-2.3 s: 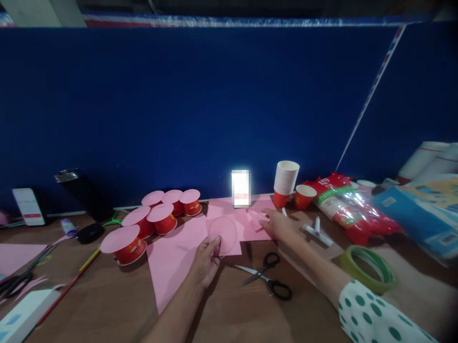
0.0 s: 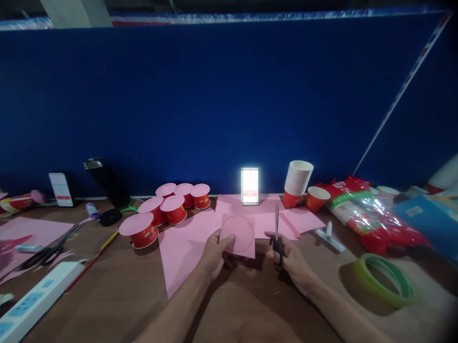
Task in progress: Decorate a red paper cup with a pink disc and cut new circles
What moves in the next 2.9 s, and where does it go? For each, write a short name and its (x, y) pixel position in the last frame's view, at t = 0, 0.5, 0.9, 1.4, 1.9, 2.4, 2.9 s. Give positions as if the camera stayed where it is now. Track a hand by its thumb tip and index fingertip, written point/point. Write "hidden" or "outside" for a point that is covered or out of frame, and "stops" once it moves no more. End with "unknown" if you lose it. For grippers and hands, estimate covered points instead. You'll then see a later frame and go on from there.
pink paper square with drawn circle: (238, 235) (251, 247) (250, 240) (249, 241) (240, 235) stops
black-handled scissors: (277, 236) (283, 238) (282, 237) (282, 237) (275, 243) (264, 251) (262, 249)
left hand: (236, 234)/(234, 230) (249, 245)/(245, 237) (252, 243)/(254, 240) (253, 247)/(251, 248) (247, 240)/(246, 245) stops
right hand: (266, 252)/(266, 235) (264, 247)/(271, 235) (263, 241)/(271, 233) (264, 241)/(270, 232) (265, 252)/(264, 236) (258, 263)/(257, 253) (257, 261)/(253, 257)

